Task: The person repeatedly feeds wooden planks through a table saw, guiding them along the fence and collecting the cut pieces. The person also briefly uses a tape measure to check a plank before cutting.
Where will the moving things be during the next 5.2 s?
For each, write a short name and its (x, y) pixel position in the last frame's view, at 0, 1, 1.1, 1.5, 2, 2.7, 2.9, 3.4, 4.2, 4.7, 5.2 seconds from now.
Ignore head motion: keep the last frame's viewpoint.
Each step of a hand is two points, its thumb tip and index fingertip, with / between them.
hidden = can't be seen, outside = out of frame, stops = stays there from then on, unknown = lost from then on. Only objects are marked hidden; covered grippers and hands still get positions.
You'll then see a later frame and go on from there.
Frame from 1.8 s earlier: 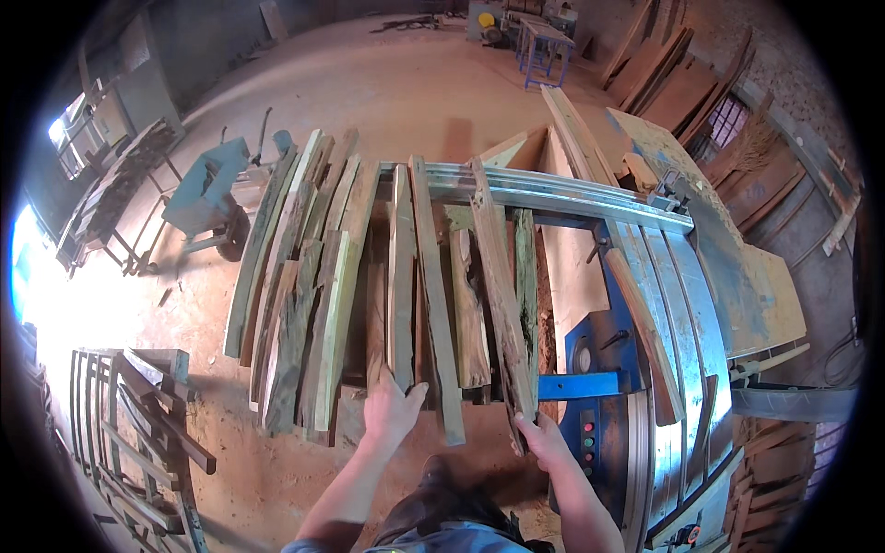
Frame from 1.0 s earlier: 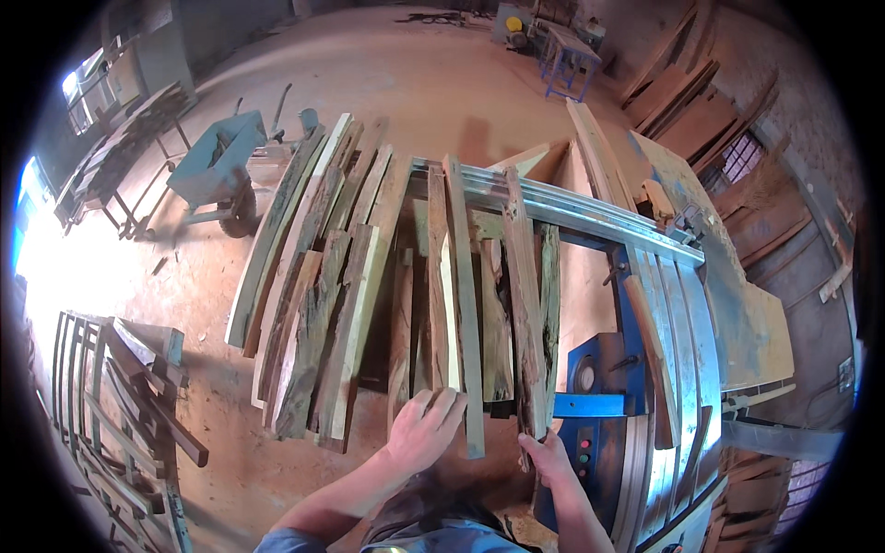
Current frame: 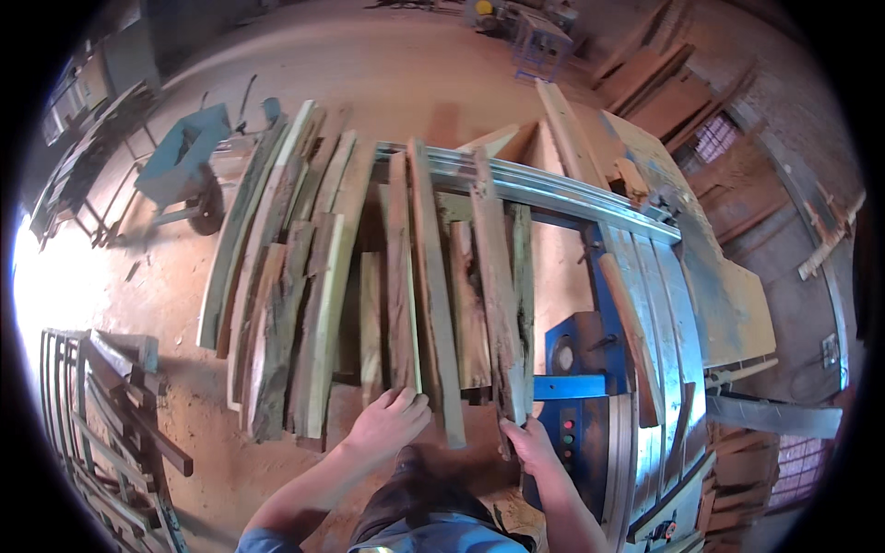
rough plank with ragged edge: (498, 290) (524, 319) (531, 325) (572, 334) (599, 322) (583, 242) (588, 226) (629, 224) (624, 244) (625, 240) (617, 240)
metal sliding saw table with fence: (661, 329) (661, 329) (661, 329) (661, 329) (661, 329) (677, 333) (667, 334) (667, 338) (687, 320) (686, 304) (676, 300)
left hand: (411, 424)/(422, 408) (494, 313)/(494, 313) (507, 294)/(515, 304) (538, 302)/(573, 310) (606, 319)/(602, 311) (592, 200)/(588, 196) (593, 202)/(590, 199) (620, 247)/(609, 227) (615, 255)/(618, 232) (626, 254)/(633, 235) (625, 250)/(630, 239)
right hand: (502, 423)/(502, 422) (542, 470)/(552, 469) (557, 477)/(571, 470) (617, 466)/(637, 448) (613, 460)/(603, 457) (580, 391)/(586, 376) (557, 392)/(560, 386) (552, 394)/(557, 388) (593, 381)/(589, 368) (659, 363)/(666, 356) (652, 370)/(661, 362)

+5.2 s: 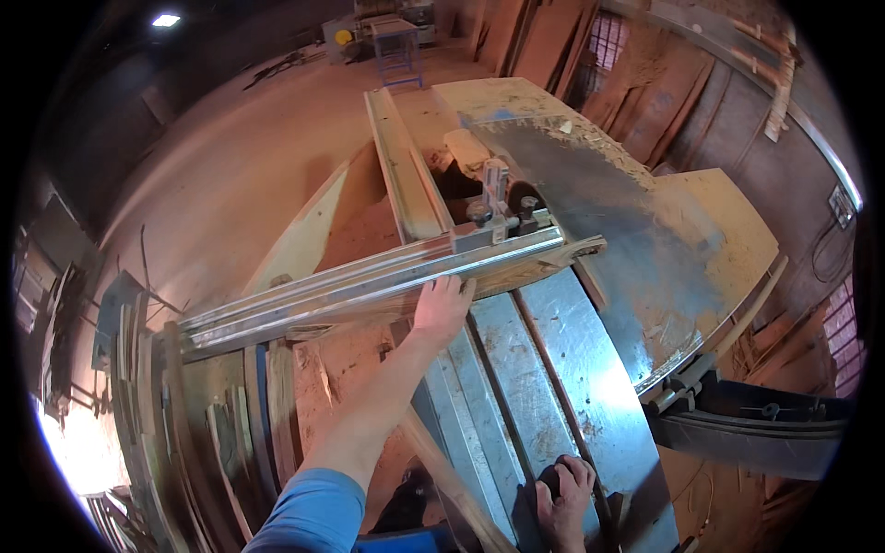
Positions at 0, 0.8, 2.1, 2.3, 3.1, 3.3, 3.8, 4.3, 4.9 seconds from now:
rough plank with ragged edge: (442, 296) (458, 286) (456, 284) (456, 283) (439, 286) (441, 290) (441, 300) (447, 306) (428, 298)
left hand: (463, 304)/(468, 281) (463, 302)/(467, 274) (465, 298)/(465, 270) (466, 298)/(464, 270) (455, 292)/(456, 267) (455, 301)/(453, 285) (466, 309)/(452, 286) (430, 319)/(439, 316) (365, 196)/(379, 199)
right hand: (543, 486)/(558, 470) (529, 485)/(550, 467) (525, 480)/(543, 463) (528, 479)/(545, 461) (536, 476)/(548, 460) stops

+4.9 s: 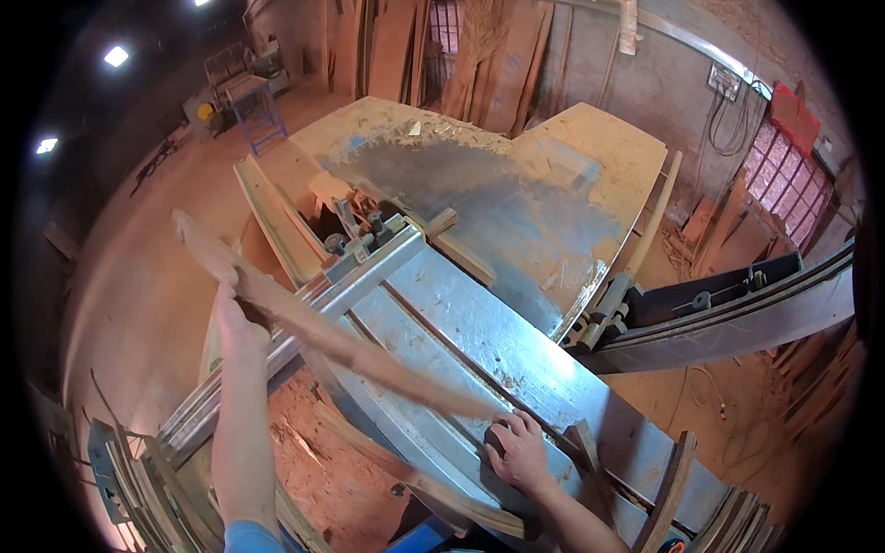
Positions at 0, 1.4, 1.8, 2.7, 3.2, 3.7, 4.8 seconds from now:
rough plank with ragged edge: (318, 332) (382, 311) (385, 305) (390, 294) (391, 291) (388, 292) (378, 295)
left hand: (238, 271)/(250, 268) (370, 337)/(354, 326) (368, 330)/(357, 317) (367, 325)/(355, 312) (362, 329)/(355, 311) (365, 328)/(352, 315) (373, 319)/(345, 290)
right hand: (490, 448)/(493, 430) (520, 454)/(522, 438) (518, 454)/(521, 438) (499, 457)/(503, 439) stops

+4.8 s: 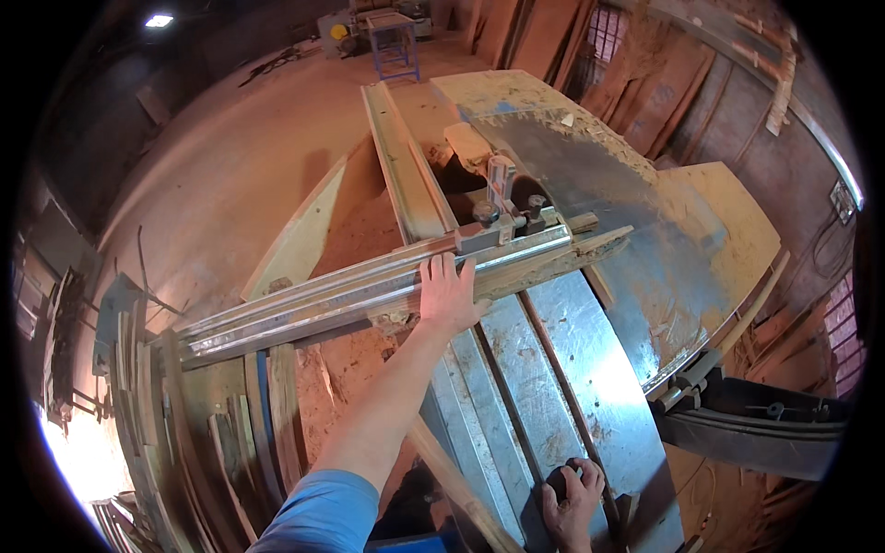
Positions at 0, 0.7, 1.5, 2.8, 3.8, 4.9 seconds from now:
rough plank with ragged edge: (501, 279) (508, 273) (507, 272) (484, 271) (473, 279) (465, 288)
bunch of short wood offcuts: (582, 223) (582, 223) (582, 223) (589, 242) (634, 391) (637, 519)
metal sliding saw table with fence: (550, 384) (549, 385) (550, 381) (545, 362) (548, 377) (555, 383)
left hand: (484, 303)/(466, 260) (474, 299)/(459, 254) (473, 298)/(458, 254) (466, 302)/(463, 264) (453, 301)/(449, 287) (451, 309)/(442, 287)
right hand: (548, 490)/(563, 476) (536, 483)/(553, 467) (536, 480)/(552, 463) (609, 242)/(591, 223) (636, 411)/(652, 377) (635, 522)/(640, 495)

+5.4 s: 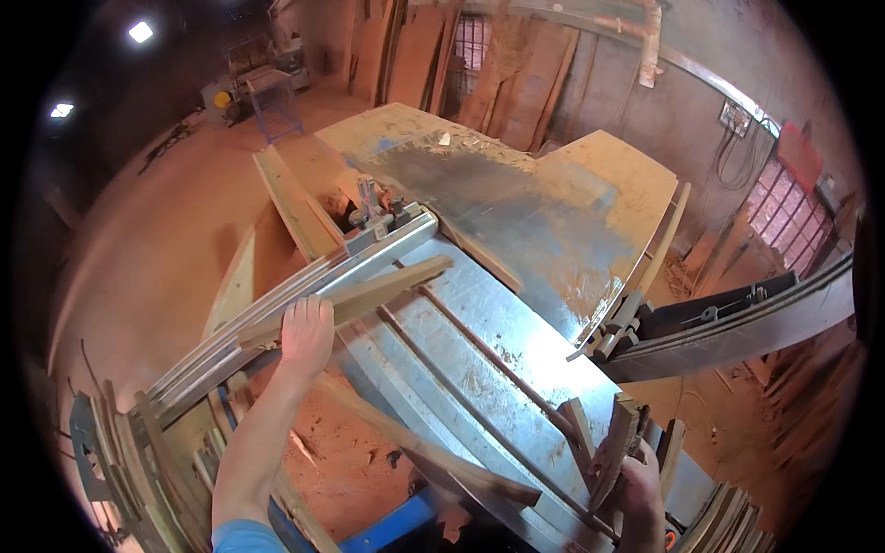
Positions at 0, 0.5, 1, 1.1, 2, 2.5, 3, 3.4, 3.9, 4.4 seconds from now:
rough plank with ragged edge: (348, 300) (441, 396) (573, 526) (589, 535) (650, 536) hidden hidden hidden hidden hidden
bunch of short wood offcuts: (617, 452) (680, 524) outside outside outside hidden hidden hidden hidden hidden
left hand: (325, 322)/(326, 312) (366, 443)/(368, 417) (516, 542)/(514, 538) (539, 550)/(535, 546) outside outside unknown
right hand: (617, 455)/(611, 441) (668, 521)/(654, 501) outside outside outside outside outside outside outside outside

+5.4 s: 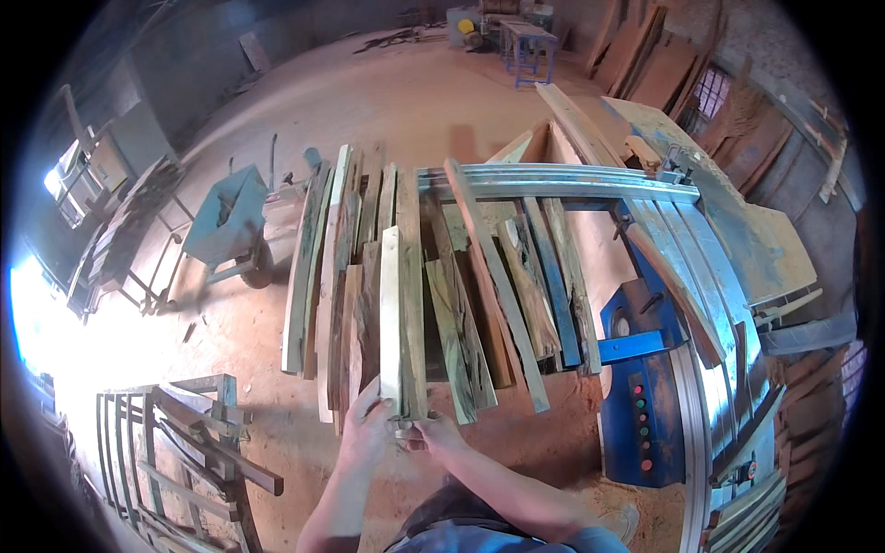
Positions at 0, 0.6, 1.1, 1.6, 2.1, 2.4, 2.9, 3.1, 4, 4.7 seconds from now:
short pale plank: (390, 318) (413, 306) (421, 300) stops
long thick plank with bark side: (411, 297) (464, 296) (470, 285) (463, 272) (468, 280) (472, 292) (456, 295) (430, 294) (390, 277) (400, 287)
left hand: (389, 403)/(388, 375) (419, 375)/(405, 349) (429, 374)/(419, 349) (521, 411)/(497, 369) (517, 428)/(506, 390) (494, 417)/(474, 390) (482, 410)/(470, 390) (450, 403)/(450, 393) (370, 335)/(413, 322) (400, 378)/(445, 367)
right hand: (406, 414)/(404, 418) (518, 373)/(488, 379) (522, 375)/(488, 377) (522, 381)/(498, 372) (517, 385)/(490, 382) (508, 387)/(478, 392) (497, 390)/(477, 392) (456, 427)/(465, 402) (499, 404)/(492, 385) (466, 394)/(460, 377)

